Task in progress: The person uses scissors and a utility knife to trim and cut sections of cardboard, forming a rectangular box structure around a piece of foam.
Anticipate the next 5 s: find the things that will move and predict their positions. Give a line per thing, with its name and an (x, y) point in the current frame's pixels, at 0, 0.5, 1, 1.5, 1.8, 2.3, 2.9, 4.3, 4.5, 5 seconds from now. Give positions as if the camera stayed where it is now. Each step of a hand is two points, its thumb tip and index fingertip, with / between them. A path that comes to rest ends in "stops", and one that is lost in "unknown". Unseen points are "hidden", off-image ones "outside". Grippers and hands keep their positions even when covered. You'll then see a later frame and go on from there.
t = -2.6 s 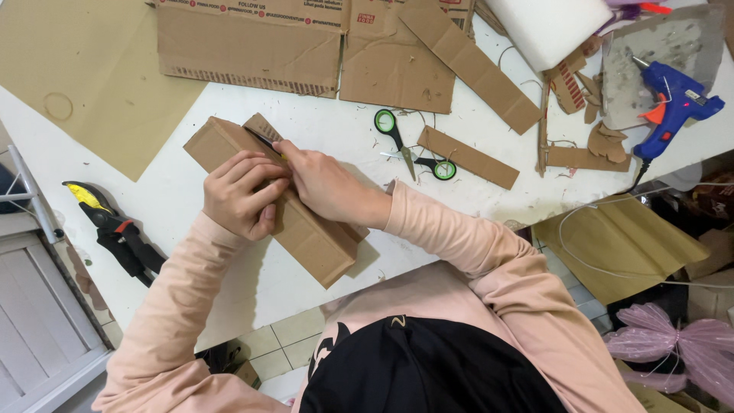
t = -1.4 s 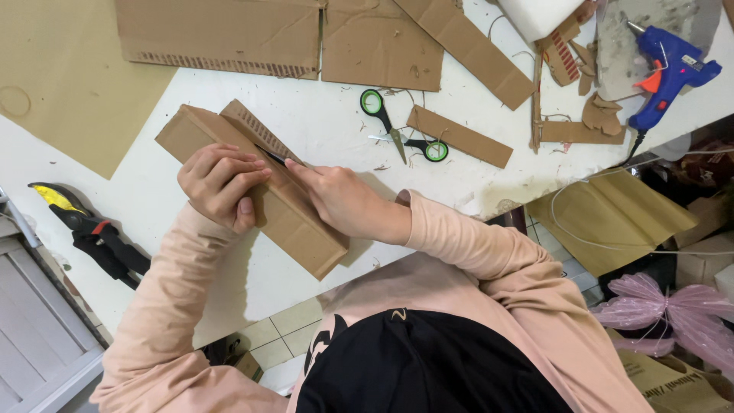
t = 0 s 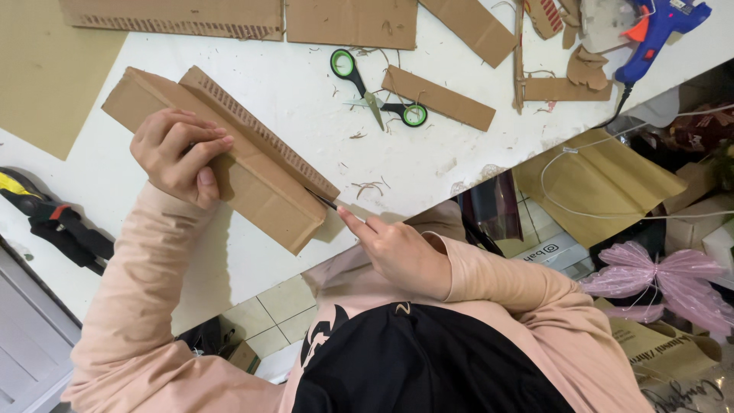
black and yellow utility knife: (334, 206) (349, 220) (356, 226) (299, 124) (226, 107) (217, 105) (221, 112) (334, 208) (340, 212) (356, 223)
left hand: (210, 176)/(230, 146) (208, 165)/(227, 139) (208, 166)/(227, 141) (211, 176)/(228, 146) (209, 170)/(229, 148) (210, 169)/(229, 149) (209, 172)/(228, 150) (206, 170)/(228, 148) (201, 163)/(226, 142) (204, 162)/(227, 144)
right hand: (366, 237)/(340, 210) (397, 252)/(359, 224) (403, 258)/(365, 229) (319, 142)/(297, 116) (248, 124)/(226, 104) (237, 120)/(216, 100) (260, 143)/(233, 119) (371, 238)/(346, 213) (392, 238)/(351, 217) (404, 254)/(366, 227)

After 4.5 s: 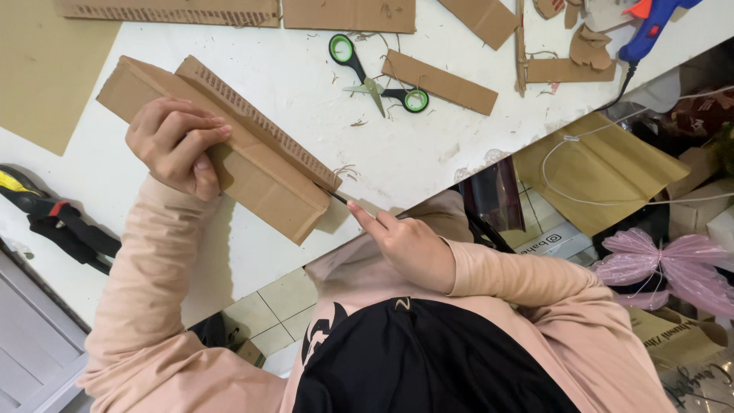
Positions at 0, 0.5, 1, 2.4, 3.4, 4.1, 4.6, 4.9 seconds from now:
folded brown printed cardboard: (222, 148) (225, 150) (222, 151) (204, 185) (190, 161) (212, 178) (241, 168) (232, 161)
black and yellow utility knife: (343, 201) (358, 211) (401, 154) (362, 63) stops
white foam block: hidden hidden hidden (126, 150) (130, 104) (177, 176) (180, 129) (159, 108)
left hand: (200, 150)/(225, 129) (203, 149)/(227, 131) (202, 151)/(224, 132) (231, 219)/(175, 210) (245, 219)/(197, 198) (277, 234)/(240, 224) (298, 223)/(238, 196) (273, 226)/(243, 192)
right hand: (396, 227)/(353, 206) (408, 243)/(369, 216) (418, 178)/(408, 151) (282, 150)/(277, 148) (290, 135)/(283, 126) (213, 42)/(223, 41) (214, 32)/(225, 48) (230, 3)/(223, 19)

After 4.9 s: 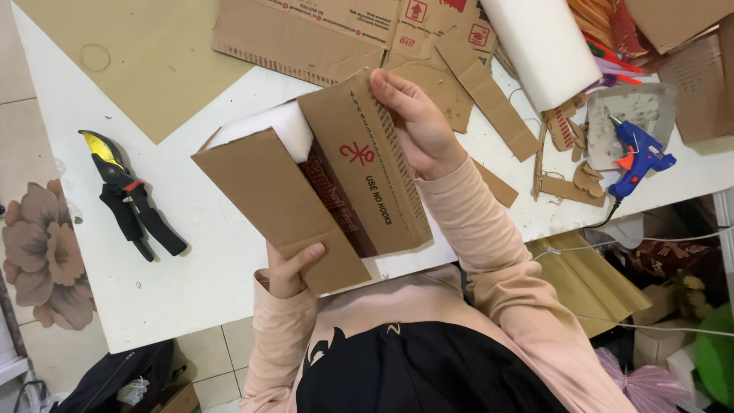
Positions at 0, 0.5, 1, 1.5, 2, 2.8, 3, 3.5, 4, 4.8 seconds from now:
folded brown printed cardboard: (319, 184) (286, 149) (272, 146) (267, 155) (267, 157) (255, 160) (256, 166) (271, 182) (319, 214) (274, 196)
black and yellow utility knife: (423, 142) (423, 142) (423, 142) (446, 135) (463, 137) (450, 164) (405, 200) (405, 199) (388, 184) (371, 182)
white foam block: (268, 130) (244, 88) (222, 97) (221, 99) (221, 101) (192, 124) (196, 155) (212, 182) (343, 250) (264, 245)
left hand: (321, 248)/(302, 212) (306, 209)/(264, 180) (294, 212)/(256, 188) (293, 202)/(257, 183) (292, 206)/(258, 187) (305, 228)/(254, 201) (314, 238)/(274, 213) (331, 242)/(312, 254) (338, 241)/(320, 228) (302, 226)/(292, 215)
right hand: (378, 80)/(368, 88) (409, 184)/(406, 179) (420, 175)/(417, 177) (461, 157)/(466, 143) (458, 150)/(468, 137) (455, 179)/(451, 169) (414, 211)/(410, 197) (410, 208)/(404, 194) (401, 201)/(394, 182) (385, 198)/(375, 180)

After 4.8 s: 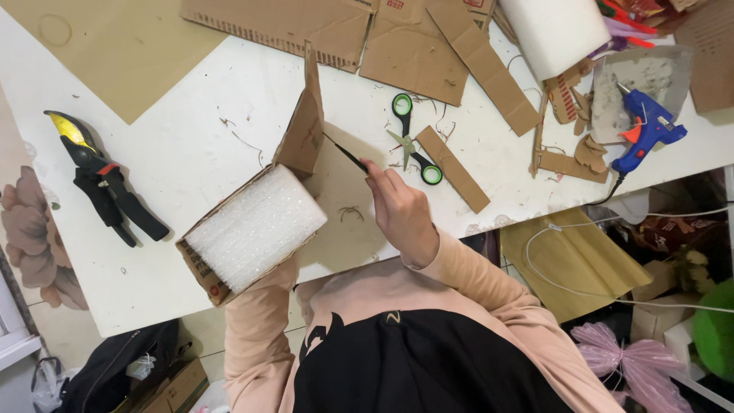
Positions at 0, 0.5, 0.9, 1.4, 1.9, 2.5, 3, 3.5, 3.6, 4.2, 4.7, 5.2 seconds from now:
folded brown printed cardboard: (264, 178) (255, 166) (250, 155) (246, 158) (247, 158) (250, 160) (255, 157) (214, 180) (209, 185) (248, 198) (258, 205) (268, 217)
black and yellow utility knife: (358, 163) (355, 163) (351, 165) (351, 167) (350, 167) (352, 167) (446, 143) (357, 145) (354, 141) (337, 127) (382, 121) (350, 137)
white foam block: (255, 228) (234, 214) (228, 207) (224, 212) (225, 211) (230, 213) (221, 193) (308, 221) stops
left hand: (294, 209)/(283, 197) (286, 210)/(274, 196) (285, 214)/(272, 199) (288, 215)/(277, 197) (288, 216)/(274, 197) (322, 208)/(300, 179) (318, 217)/(292, 187) (257, 252)/(96, 200) (191, 281)/(43, 191) (256, 98)/(252, 102) (274, 114)/(281, 116) (274, 111)/(286, 124)
right hand: (373, 180)/(361, 161) (368, 180)/(357, 161) (364, 183)/(354, 163) (363, 185)/(354, 165) (368, 189)/(357, 169) (374, 190)/(360, 166) (455, 166)/(440, 156) (349, 162)/(346, 150) (353, 154)/(345, 148) (348, 140)/(331, 105) (397, 143)/(399, 133) (399, 176)/(372, 148)

